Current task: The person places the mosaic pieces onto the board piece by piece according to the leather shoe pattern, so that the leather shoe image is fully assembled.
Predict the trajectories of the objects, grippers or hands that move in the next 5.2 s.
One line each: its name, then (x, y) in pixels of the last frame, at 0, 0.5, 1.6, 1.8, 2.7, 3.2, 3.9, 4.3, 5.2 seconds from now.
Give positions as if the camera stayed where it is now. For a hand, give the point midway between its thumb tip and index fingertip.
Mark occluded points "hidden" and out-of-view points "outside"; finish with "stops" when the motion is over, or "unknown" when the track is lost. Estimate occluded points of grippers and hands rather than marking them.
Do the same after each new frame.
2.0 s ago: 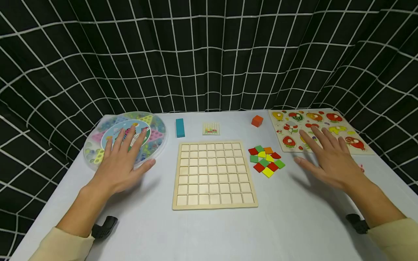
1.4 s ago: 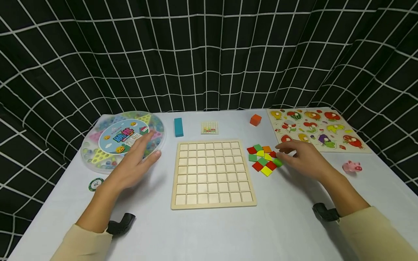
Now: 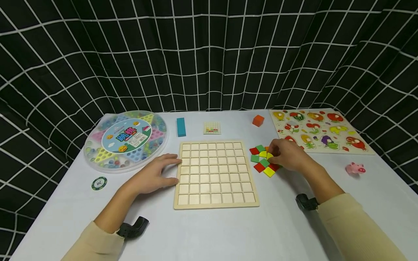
yellow quarter-circle tile: (270, 156) (268, 151) (219, 158) (214, 159) (196, 163) (192, 169) (195, 169) stops
right hand: (273, 158) (270, 153) (224, 159) (216, 159) (201, 164) (198, 168) (199, 168) (199, 169) (203, 162)

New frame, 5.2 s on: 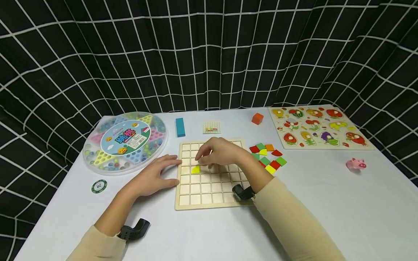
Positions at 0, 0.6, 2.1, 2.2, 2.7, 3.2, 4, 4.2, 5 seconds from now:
yellow quarter-circle tile: (263, 152) hidden (263, 152) (263, 152) (262, 148) (246, 150) (216, 163) (215, 167) (213, 169)
right hand: (202, 162) (230, 150) (267, 154) (267, 154) (264, 150) (250, 150) (220, 162) (218, 165) (216, 168)

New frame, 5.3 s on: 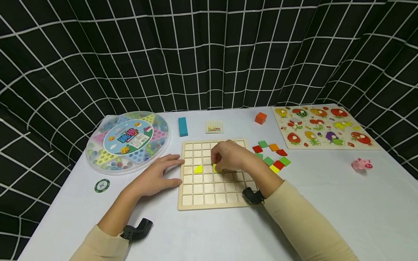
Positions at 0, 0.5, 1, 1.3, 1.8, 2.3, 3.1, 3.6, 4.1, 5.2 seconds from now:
yellow square tile: (275, 170) (275, 170) (275, 170) (275, 170) (275, 170) (273, 171) (276, 171) (267, 164) (239, 165) (207, 177)
right hand: (219, 169) (220, 168) (225, 166) (239, 161) (264, 167) (277, 171) (280, 173) (270, 166) (244, 164) (212, 175)

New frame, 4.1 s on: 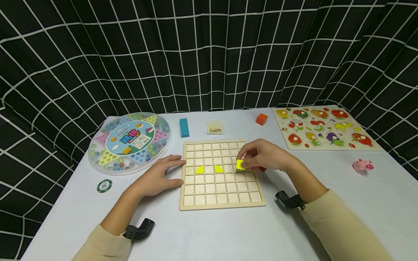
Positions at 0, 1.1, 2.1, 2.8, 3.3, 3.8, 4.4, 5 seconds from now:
yellow square tile: (240, 165) (208, 177) stops
right hand: (245, 164) (213, 176) (215, 177) (215, 178) (225, 169) (245, 158) (272, 147) (277, 149)

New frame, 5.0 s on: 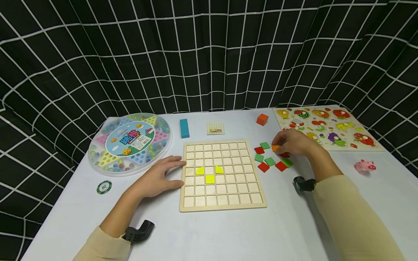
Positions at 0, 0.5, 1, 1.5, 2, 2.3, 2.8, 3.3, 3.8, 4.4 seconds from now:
orange square tile: (276, 148) (273, 146) (268, 145) (251, 147) (230, 154) (216, 161) (200, 175) (199, 180) stops
right hand: (278, 149) (277, 146) (271, 142) (254, 144) (234, 151) (219, 158) (204, 172) (203, 178) (204, 180) (209, 172)

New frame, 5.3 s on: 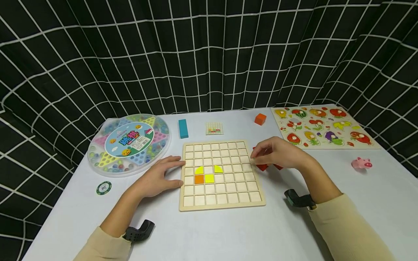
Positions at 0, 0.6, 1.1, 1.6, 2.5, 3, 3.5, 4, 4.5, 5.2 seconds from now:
green square tile: (268, 160) (268, 160) (268, 159) (259, 157) (217, 163) (201, 182) (198, 188) stops
right hand: (257, 161) (270, 160) (273, 160) (264, 155) (222, 162) (207, 179) (204, 186) (205, 186) (208, 188) (234, 173)

